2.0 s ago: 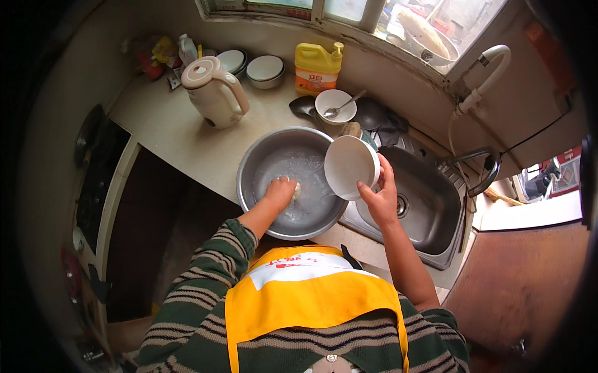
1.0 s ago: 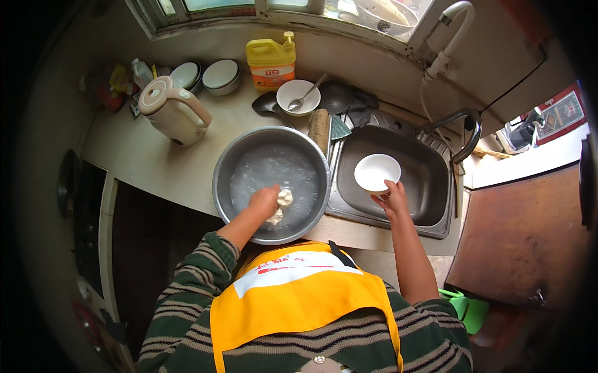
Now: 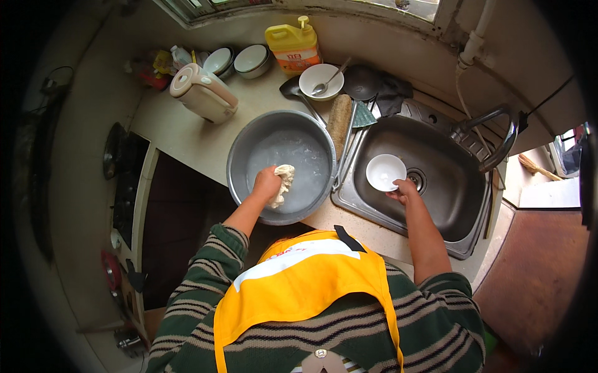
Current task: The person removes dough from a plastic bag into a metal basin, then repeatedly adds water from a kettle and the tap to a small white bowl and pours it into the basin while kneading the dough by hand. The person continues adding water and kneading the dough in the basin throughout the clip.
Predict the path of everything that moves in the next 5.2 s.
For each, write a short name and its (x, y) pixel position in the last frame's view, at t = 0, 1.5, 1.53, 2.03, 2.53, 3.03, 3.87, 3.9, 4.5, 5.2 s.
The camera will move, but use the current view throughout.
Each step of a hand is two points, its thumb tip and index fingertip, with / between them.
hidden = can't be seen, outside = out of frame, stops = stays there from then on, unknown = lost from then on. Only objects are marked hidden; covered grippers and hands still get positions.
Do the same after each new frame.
lump of pale dough: (283, 181) (300, 166) (300, 162) (290, 146) (292, 160) (287, 162) (289, 139) (289, 139) (303, 175) (283, 157)
left hand: (278, 177)/(281, 171) (297, 166)/(301, 164) (295, 163)/(299, 160) (288, 171)/(301, 158) (284, 163)/(289, 161) (288, 174)/(290, 146) (289, 166)/(299, 147) (292, 168)/(302, 148) (295, 176)/(296, 177) (277, 173)/(285, 173)
right hand: (393, 182)/(396, 176) (330, 177)/(334, 155) (330, 177)/(334, 154) (332, 175)/(336, 154) (329, 173)/(333, 156) (324, 172)/(328, 161) stops

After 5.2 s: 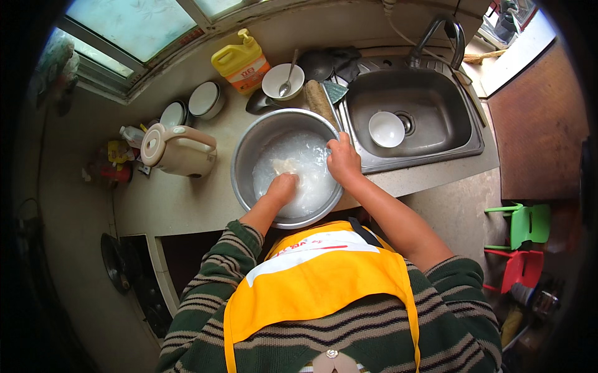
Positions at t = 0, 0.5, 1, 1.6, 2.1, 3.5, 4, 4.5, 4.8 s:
lump of pale dough: (285, 168) (283, 157) (301, 172) (293, 163) (299, 181) (280, 155) (311, 181) (279, 152) (277, 162)
left hand: (289, 185)/(295, 181) (287, 165)/(282, 153) (310, 184)/(318, 178) (294, 173)/(293, 163) (295, 189)/(299, 186) (284, 166)/(284, 155) (309, 188)/(312, 189) (281, 156)/(280, 151) (305, 186)/(298, 163)

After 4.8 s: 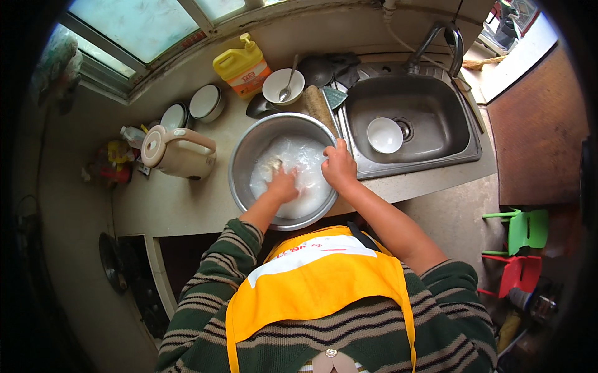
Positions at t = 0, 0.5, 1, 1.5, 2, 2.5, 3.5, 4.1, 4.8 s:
lump of pale dough: (276, 166) (302, 183) (264, 161) (296, 187) (283, 163) (302, 169) (280, 166) (306, 185) (290, 171)
left hand: (304, 190)/(297, 167) (298, 190)/(302, 189) (277, 174)/(275, 164) (299, 202)/(304, 195) (280, 165)/(284, 160) (311, 193)/(314, 180) (309, 185)/(297, 158) (300, 189)/(302, 187) (310, 196)/(301, 170)

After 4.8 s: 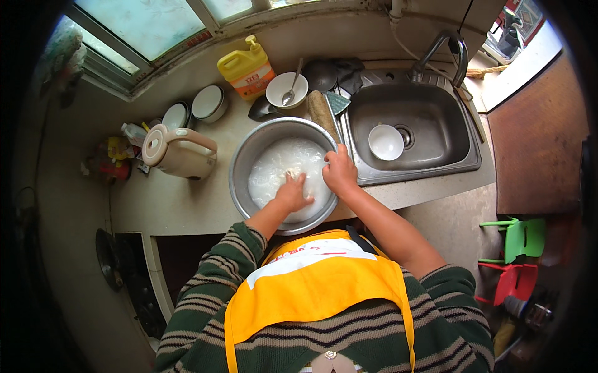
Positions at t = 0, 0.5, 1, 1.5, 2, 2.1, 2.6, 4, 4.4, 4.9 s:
lump of pale dough: (291, 175) (308, 194) (275, 156) (282, 164) (290, 172) (283, 169) (293, 186) (315, 184) (309, 194) (263, 154)
left hand: (309, 200)/(302, 174) (306, 200)/(307, 200) (293, 170)/(283, 156) (313, 208)/(316, 199) (285, 170)/(285, 171) (279, 168)/(277, 165) (311, 207)/(302, 187) (315, 201)/(322, 185) (302, 197)/(307, 196) (281, 168)/(274, 157)

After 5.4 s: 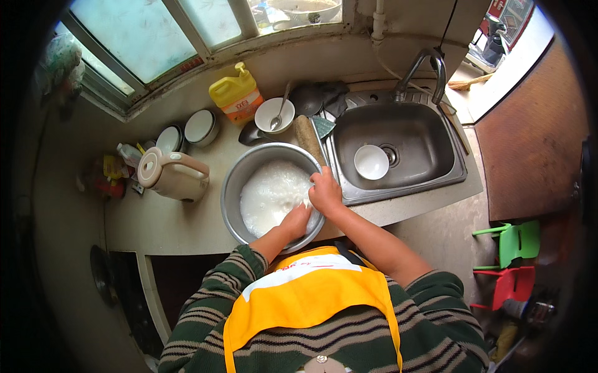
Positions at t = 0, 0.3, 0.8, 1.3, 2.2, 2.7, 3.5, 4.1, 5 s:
lump of pale dough: (305, 203) (304, 224) (262, 189) (267, 188) (275, 188) (272, 192) (267, 198) hidden hidden
left hand: (304, 221)/(310, 212) (298, 222)/(302, 222) (276, 210)/(270, 189) (294, 232)/(296, 224) (293, 209)/(281, 188) (298, 227)/(300, 228) (285, 220)/(276, 200) (288, 215)/(289, 216) (303, 222)/(306, 206)

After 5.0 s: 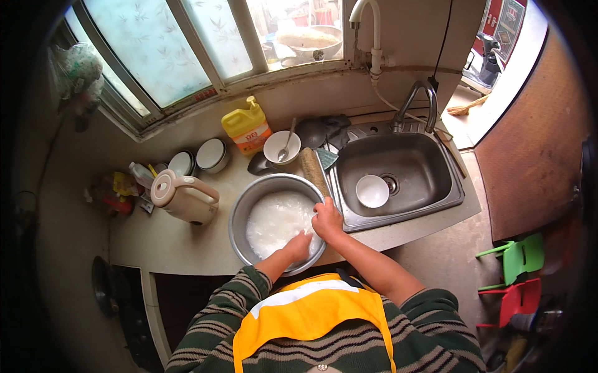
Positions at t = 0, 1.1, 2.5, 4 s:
lump of pale dough: hidden (285, 224) (292, 214) hidden
left hand: (307, 249)/(310, 233) (301, 244)/(291, 222) (307, 232)/(302, 213) (304, 253)/(306, 241)

